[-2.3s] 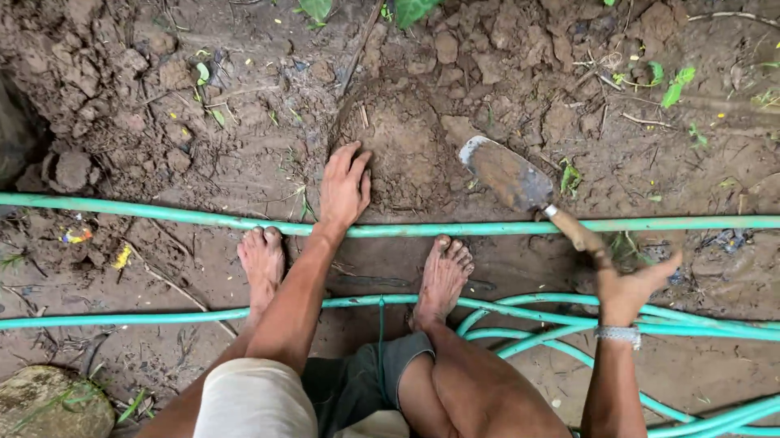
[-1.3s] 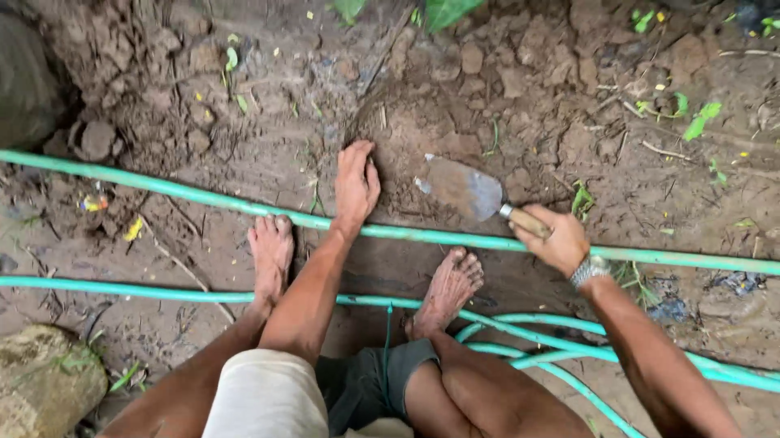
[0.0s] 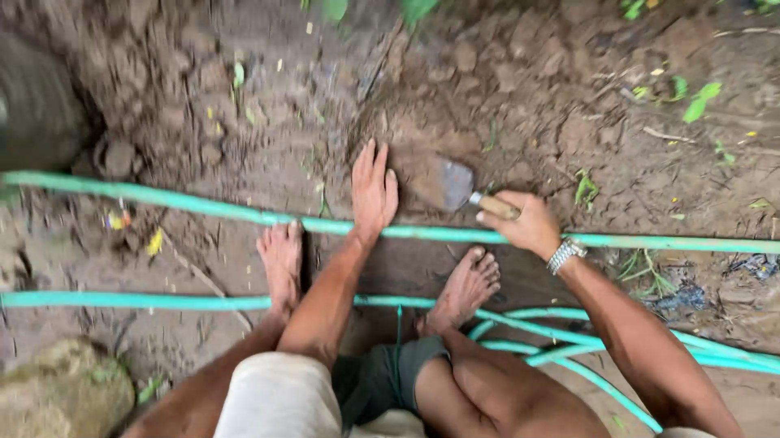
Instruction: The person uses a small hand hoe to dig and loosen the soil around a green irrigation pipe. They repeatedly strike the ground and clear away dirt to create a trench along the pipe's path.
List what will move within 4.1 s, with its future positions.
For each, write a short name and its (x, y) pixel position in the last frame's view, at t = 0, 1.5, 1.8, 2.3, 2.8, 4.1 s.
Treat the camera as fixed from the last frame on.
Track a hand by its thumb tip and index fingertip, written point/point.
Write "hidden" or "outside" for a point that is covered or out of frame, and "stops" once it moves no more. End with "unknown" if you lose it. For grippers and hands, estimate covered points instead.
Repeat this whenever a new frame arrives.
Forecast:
metal trowel with wooden handle: (457, 191) (515, 190) (469, 187) (502, 191) (481, 204) (441, 180)
left hand: (389, 166)/(385, 138) (358, 180)/(364, 162) (350, 177)/(357, 161) (352, 176)/(360, 160) (332, 170)/(340, 160) (329, 166)/(337, 158)
right hand: (481, 210)/(488, 201) (563, 204)/(552, 182) (518, 202)/(521, 185) (552, 214)/(546, 193) (513, 220)/(513, 198) (472, 208)/(476, 195)

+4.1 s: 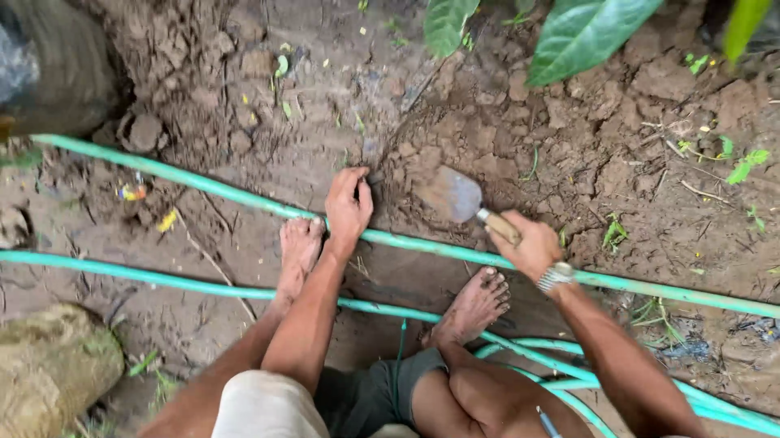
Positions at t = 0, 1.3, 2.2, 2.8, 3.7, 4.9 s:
metal trowel with wooden handle: (467, 204) (579, 260) (552, 308) (524, 281) (531, 276) (556, 241)
left hand: (362, 182)/(371, 175) (494, 139)/(471, 124) (462, 143)/(469, 137) (443, 154)/(450, 148) (500, 233)/(514, 200) (476, 209)/(497, 169)
right hand: (496, 239)/(502, 226) (561, 305)/(563, 321) (567, 357)/(580, 364) (527, 328)/(543, 328) (544, 324)/(552, 301) (570, 306)/(584, 299)

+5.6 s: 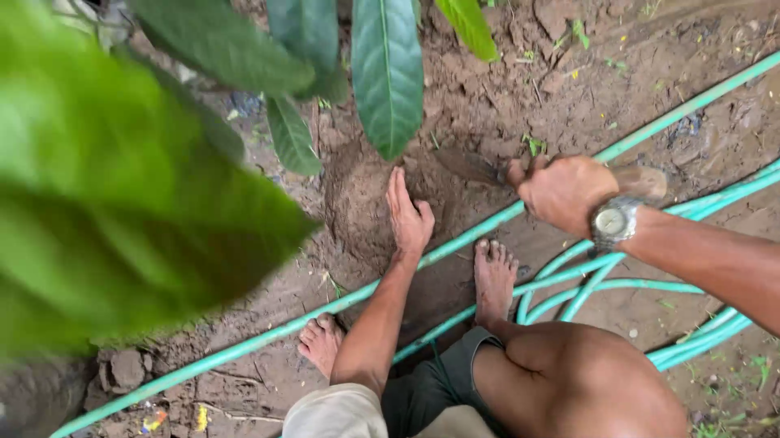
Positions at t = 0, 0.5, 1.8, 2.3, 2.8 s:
metal trowel with wooden handle: (487, 172) (488, 172) (486, 180) (487, 184) (505, 214)
left hand: (415, 201)/(400, 168) (442, 201)/(411, 161) (436, 196)/(392, 145) (430, 214)/(400, 150) (440, 226)/(426, 168)
right hand: (540, 193)/(542, 184) (536, 176)/(521, 165) (529, 203)/(510, 184) (529, 210)/(537, 202) (543, 252)/(547, 238)

